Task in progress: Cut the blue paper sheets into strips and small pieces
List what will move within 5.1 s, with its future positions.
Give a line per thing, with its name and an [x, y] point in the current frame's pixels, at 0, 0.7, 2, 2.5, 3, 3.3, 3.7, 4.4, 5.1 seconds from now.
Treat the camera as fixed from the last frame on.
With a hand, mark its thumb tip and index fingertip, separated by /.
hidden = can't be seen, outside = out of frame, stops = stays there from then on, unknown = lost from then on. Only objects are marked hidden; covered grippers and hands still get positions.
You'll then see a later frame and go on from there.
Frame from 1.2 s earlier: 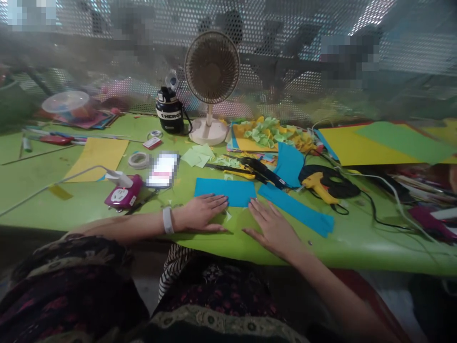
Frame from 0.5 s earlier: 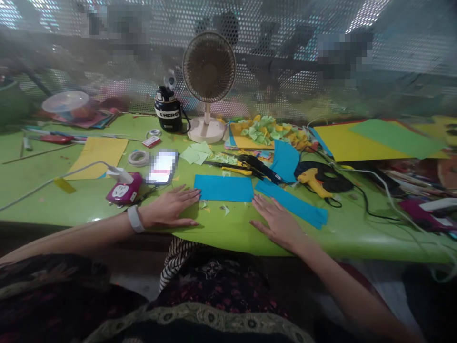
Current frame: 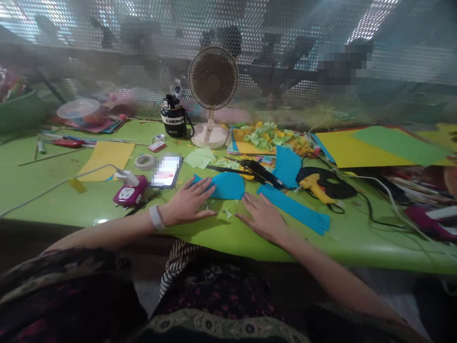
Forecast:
folded blue paper sheet: [221, 186] [209, 196] [212, 188] [210, 190] [210, 190] [210, 190] [210, 190] [215, 188] [215, 188]
black and yellow utility knife: [233, 171] [232, 168] [267, 199] [268, 201] [267, 201] [268, 204] [266, 206] [265, 202] [259, 203]
left hand: [215, 214]/[216, 187] [227, 215]/[228, 191] [225, 214]/[231, 191] [226, 216]/[234, 194] [225, 220]/[235, 195] [225, 222]/[234, 196] [225, 222]/[234, 196] [236, 213]/[236, 190] [236, 212]/[235, 188]
right hand: [236, 214]/[239, 198] [238, 175]/[235, 170] [267, 203]/[272, 200] [267, 205]/[271, 202] [266, 206]/[271, 203] [267, 208]/[272, 204] [265, 211]/[270, 207] [264, 206]/[264, 203] [260, 207]/[259, 204]

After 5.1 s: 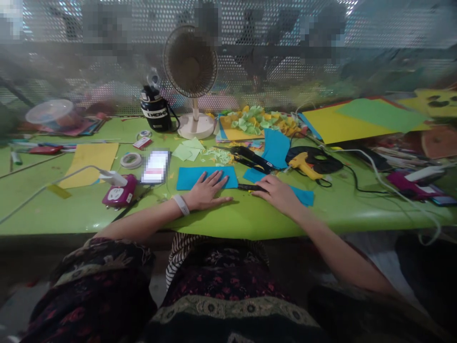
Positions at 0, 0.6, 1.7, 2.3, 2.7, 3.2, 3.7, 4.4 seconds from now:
folded blue paper sheet: [207, 178] [207, 178] [214, 178] stops
black and yellow utility knife: [251, 188] [247, 191] [242, 188] [238, 188] [240, 187] [242, 186] [241, 187] [233, 187]
left hand: [230, 199]/[227, 177] [231, 198]/[228, 176] [203, 186]/[214, 179] [204, 186]/[214, 180] [207, 185]/[216, 178] [201, 185]/[212, 180] stops
right hand: [253, 191]/[252, 189] [250, 195]/[249, 192] [245, 192]/[245, 188] [242, 194]/[242, 189] [245, 191]/[245, 187] [246, 189]/[246, 185] [245, 191]/[244, 187] [237, 192]/[235, 188]

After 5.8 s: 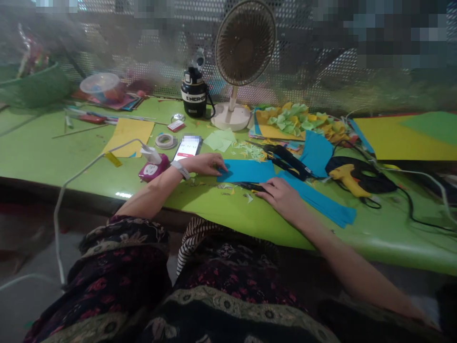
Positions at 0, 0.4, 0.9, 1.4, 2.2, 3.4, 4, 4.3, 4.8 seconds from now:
black and yellow utility knife: [249, 186] [246, 186] [242, 184] [236, 189] [239, 146] [250, 149] stops
stack of blue paper strips: [316, 199] [316, 199] [316, 199] [316, 199] [316, 199] [316, 199] [313, 197] [314, 196] [323, 192]
left hand: [221, 175]/[227, 174] [221, 176]/[226, 174] [220, 175]/[226, 174] [220, 175]/[226, 174] [227, 177]/[223, 173] [229, 174]/[229, 167] [230, 173]/[229, 167] [231, 184]/[233, 162] [234, 185]/[237, 169]
right hand: [256, 191]/[255, 187] [251, 191]/[249, 187] [248, 190]/[246, 187] [244, 196]/[244, 191] [244, 153]/[246, 151] [339, 151]/[342, 152] [327, 192]/[329, 194] [295, 200]/[296, 181] [290, 198]/[288, 180]

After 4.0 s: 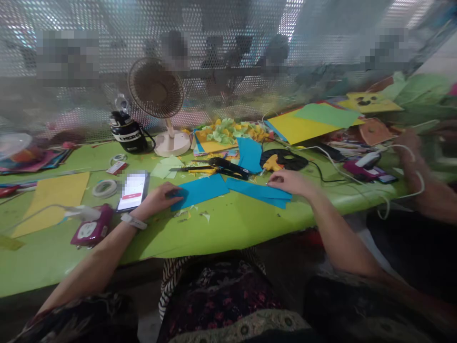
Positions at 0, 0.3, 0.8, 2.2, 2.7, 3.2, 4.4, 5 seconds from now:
folded blue paper sheet: [199, 191] [200, 190] [205, 192] [209, 200] [206, 199] stops
left hand: [183, 198]/[183, 191] [189, 207]/[187, 184] [191, 207]/[192, 190] [214, 236]/[215, 203] unknown
right hand: [266, 184]/[268, 184] [247, 199]/[243, 182] [241, 200]/[235, 185] [225, 190]/[224, 188] [222, 224]/[211, 200] [223, 225]/[212, 199] [219, 228]/[211, 200] [218, 227]/[210, 200]

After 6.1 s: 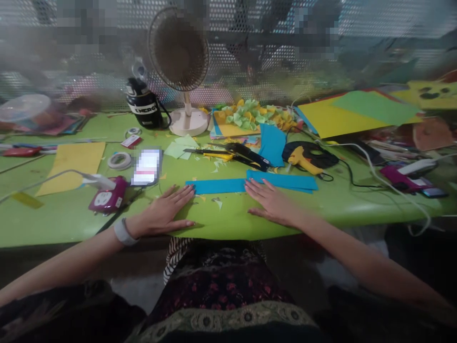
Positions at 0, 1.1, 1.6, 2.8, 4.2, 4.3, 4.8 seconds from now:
folded blue paper sheet: [217, 187] [214, 187] [226, 186] [217, 186] [198, 178] stops
black and yellow utility knife: [210, 152] [210, 152] [210, 152] [210, 152] [255, 178] [258, 185] [257, 186]
left hand: [191, 225]/[197, 191] [192, 225]/[195, 190] [217, 189]/[203, 186] [189, 197]/[171, 201] [222, 188]/[218, 169] stops
right hand: [246, 214]/[240, 186] [220, 197]/[236, 194] [239, 195]/[256, 195] [243, 195]/[260, 194] [258, 182]/[260, 180] [260, 188]/[265, 189] [259, 189]/[265, 189]

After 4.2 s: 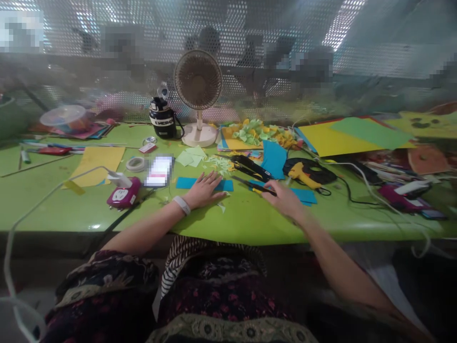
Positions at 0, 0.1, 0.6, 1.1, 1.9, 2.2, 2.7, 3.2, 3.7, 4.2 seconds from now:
folded blue paper sheet: [205, 184] [205, 183] [205, 184] [205, 183] [205, 184] [206, 184] [206, 184] [206, 184] [215, 185] [219, 185]
black and yellow utility knife: [258, 187] [260, 193] [260, 195] [260, 194] [257, 195] [255, 195] [253, 194] [249, 196] [255, 193] [251, 190]
right hand: [260, 191]/[263, 190] [262, 197]/[267, 199] [261, 198]/[266, 199] [260, 198]/[266, 198] [256, 198]/[263, 198] [254, 198]/[261, 198] [250, 198]/[260, 198] [247, 198]/[256, 198] [252, 195]/[263, 197] [248, 194]/[259, 194]

